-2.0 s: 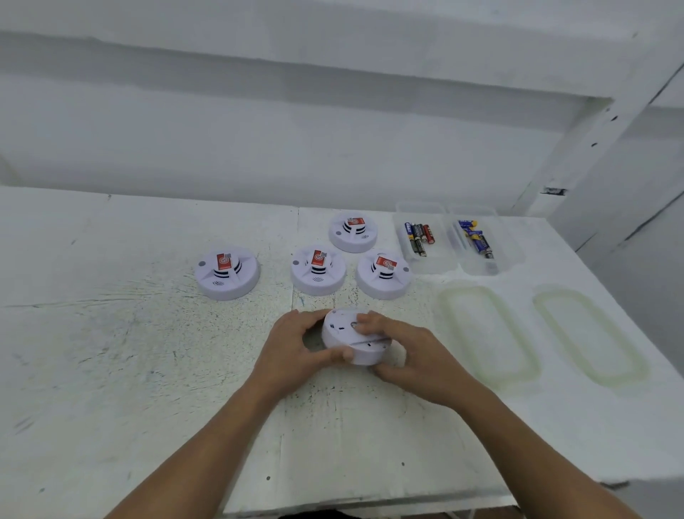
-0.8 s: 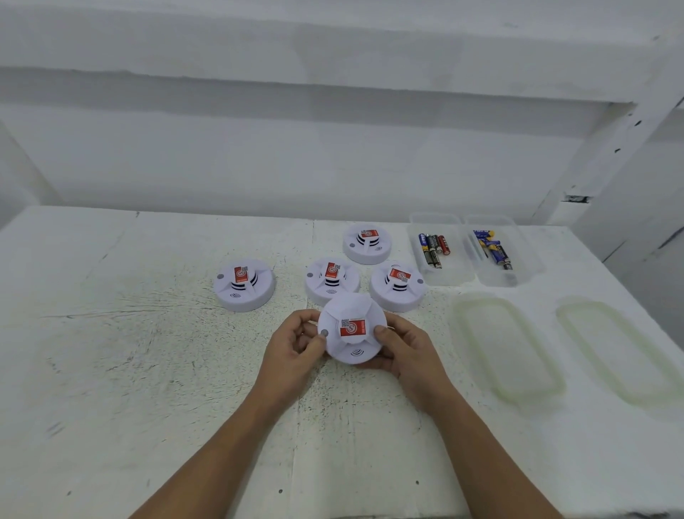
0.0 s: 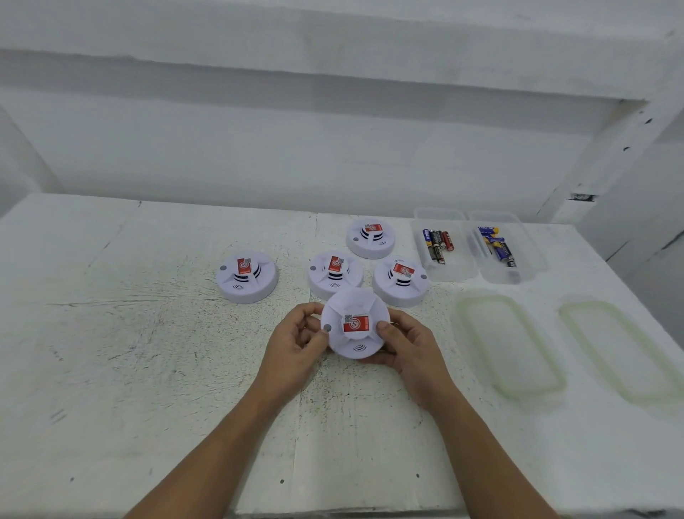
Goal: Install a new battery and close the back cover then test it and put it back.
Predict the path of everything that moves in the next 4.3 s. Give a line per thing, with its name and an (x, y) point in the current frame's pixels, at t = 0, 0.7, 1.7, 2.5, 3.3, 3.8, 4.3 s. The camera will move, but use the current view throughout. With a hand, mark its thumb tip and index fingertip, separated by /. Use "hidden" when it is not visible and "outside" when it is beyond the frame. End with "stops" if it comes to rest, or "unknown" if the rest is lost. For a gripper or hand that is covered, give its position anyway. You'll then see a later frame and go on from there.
white round smoke alarm: (356, 323) (351, 321) (351, 322) (351, 321) (352, 322) (352, 326) (319, 264)
left hand: (329, 330)/(332, 313) (324, 328)/(324, 294) (324, 327)/(325, 296) (324, 328)/(324, 296) (325, 329)/(325, 297) (323, 331)/(323, 299) (290, 252)/(284, 234)
right hand: (379, 322)/(368, 310) (372, 328)/(365, 311) (372, 329)/(365, 313) (372, 331)/(366, 315) (371, 331)/(366, 315) (370, 336)/(368, 315) (328, 278)/(338, 249)

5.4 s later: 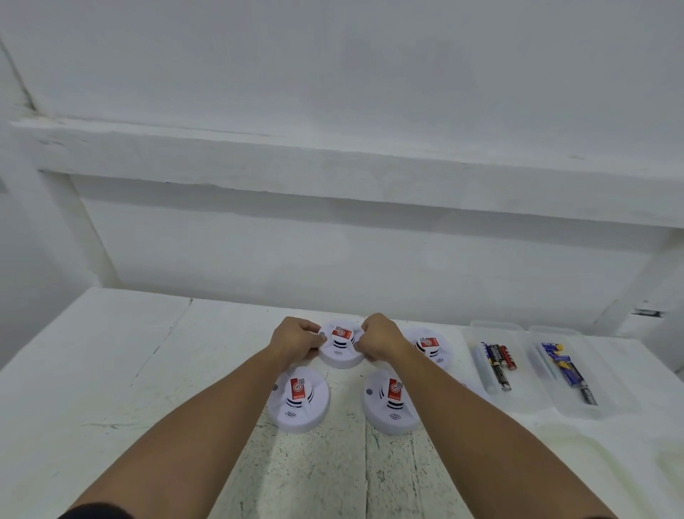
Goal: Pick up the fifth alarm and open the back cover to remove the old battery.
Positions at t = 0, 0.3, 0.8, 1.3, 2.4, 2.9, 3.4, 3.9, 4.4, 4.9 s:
white round smoke alarm: (430, 348) (430, 348) (430, 348) (427, 348) outside outside outside outside outside outside
left hand: (326, 339)/(324, 338) (322, 339)/(320, 339) (388, 332)/(386, 319) (412, 350)/(411, 344) outside outside/(453, 500) outside/(448, 478) outside/(449, 479) outside/(454, 479) outside/(458, 478)
right hand: (363, 350)/(369, 336) (363, 345)/(364, 342) (432, 338)/(433, 337) (439, 343)/(446, 344) outside outside outside outside outside outside/(467, 518)

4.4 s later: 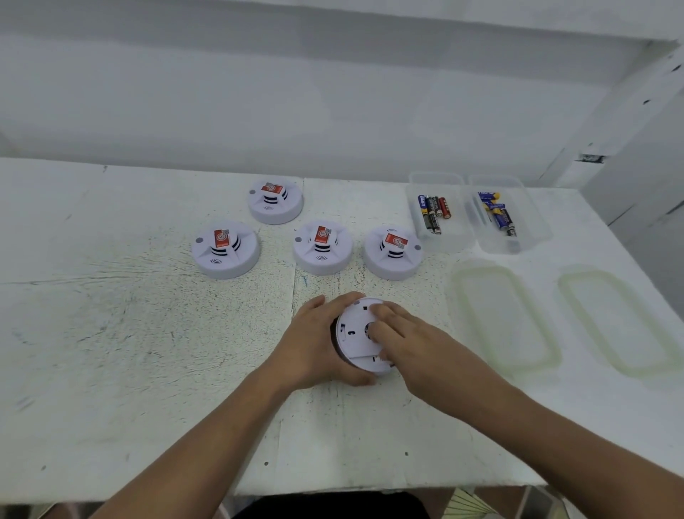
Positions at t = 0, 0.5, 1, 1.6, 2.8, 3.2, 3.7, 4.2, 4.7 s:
white round smoke alarm: (366, 336) (371, 337) (383, 334) stops
white flat back cover plate: (369, 332) (374, 333) (387, 332) stops
left hand: (380, 381)/(367, 298) (384, 379)/(371, 297) (406, 393)/(393, 300) (403, 378)/(400, 309) (402, 377)/(389, 311) (398, 380)/(391, 312) (398, 379)/(393, 313) (398, 379)/(386, 310) (403, 376)/(386, 310)
right hand: (408, 370)/(379, 346) (392, 349)/(371, 321) (392, 348)/(369, 298) (414, 353)/(381, 332) (402, 370)/(353, 299) (402, 369)/(353, 300) (406, 367)/(357, 311) (400, 356)/(363, 306) (381, 351)/(368, 311)

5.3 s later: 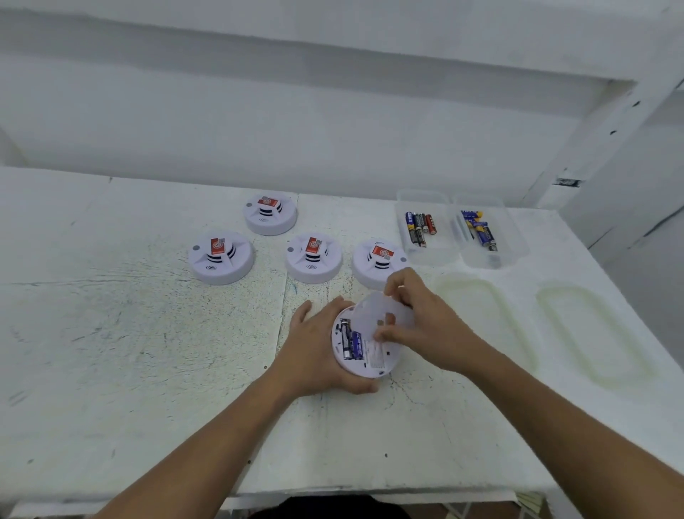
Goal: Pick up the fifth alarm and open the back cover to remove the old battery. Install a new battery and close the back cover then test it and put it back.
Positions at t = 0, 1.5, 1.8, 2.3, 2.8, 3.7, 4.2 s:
white round smoke alarm: (366, 340) (344, 331) (342, 332) (345, 328) (350, 327) (349, 324) hidden
white flat back cover plate: (385, 319) (409, 317) stops
blue and yellow battery: (356, 344) (340, 330) (343, 325) (347, 317) (429, 223) (427, 236) (427, 236)
black and silver battery: (345, 340) (329, 334) (331, 334) (330, 332) (331, 332) (331, 329) hidden
left hand: (382, 388)/(371, 318) (355, 366)/(337, 294) (355, 364)/(334, 291) stops
right hand: (373, 331)/(389, 298) (339, 309)/(335, 312) (332, 309)/(335, 310) (346, 291)/(346, 290) (439, 217)/(438, 214) (455, 212)/(443, 214) (348, 331)/(340, 332)

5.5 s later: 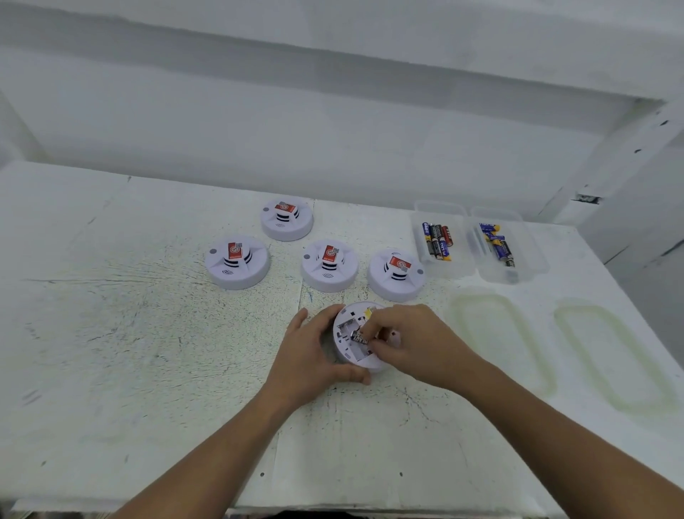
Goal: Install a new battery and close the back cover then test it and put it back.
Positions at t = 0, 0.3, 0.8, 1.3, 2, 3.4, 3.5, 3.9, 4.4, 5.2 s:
black and silver battery: (362, 338) (430, 257) hidden hidden hidden hidden hidden hidden hidden hidden
left hand: (378, 381)/(352, 306) (376, 376)/(347, 300) (376, 378)/(344, 298) (375, 375)/(344, 299) (375, 378)/(346, 300) (380, 375)/(362, 312) (378, 378)/(362, 311) (357, 363)/(353, 302) stops
right hand: (373, 340)/(365, 341) (434, 264)/(435, 256) (462, 239)/(459, 240) (462, 235)/(457, 237) (499, 242)/(485, 243) (370, 336)/(351, 325) (369, 339)/(351, 332) (365, 352)/(349, 346) (366, 350)/(348, 338) (367, 348)/(348, 339)

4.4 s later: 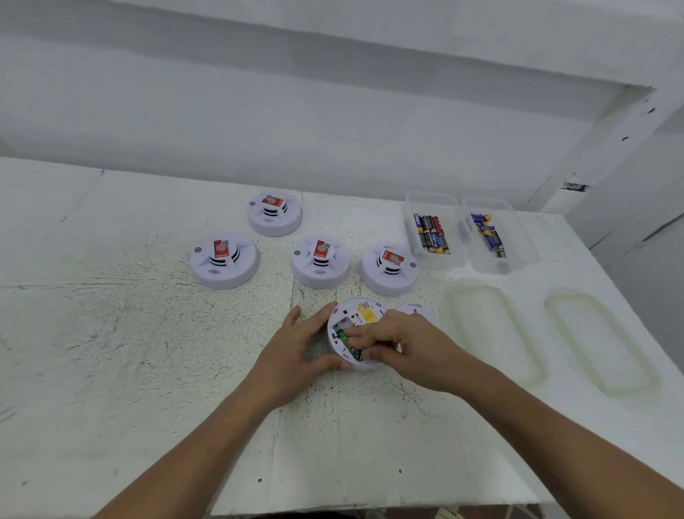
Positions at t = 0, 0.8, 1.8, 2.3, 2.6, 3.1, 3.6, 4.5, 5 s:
left hand: (349, 360)/(338, 296) (351, 359)/(338, 297) (362, 360)/(344, 298) (346, 348)/(332, 291) (346, 348)/(329, 294) (348, 351)/(331, 295) (349, 356)/(335, 294) (358, 373)/(340, 297) (359, 372)/(338, 297)
right hand: (361, 349)/(342, 337) (363, 347)/(342, 338) (353, 350)/(379, 303) (345, 346)/(359, 293) (346, 344)/(360, 296) (347, 342)/(361, 298) (343, 341)/(370, 293) (498, 234)/(501, 235) (492, 239)/(494, 235)

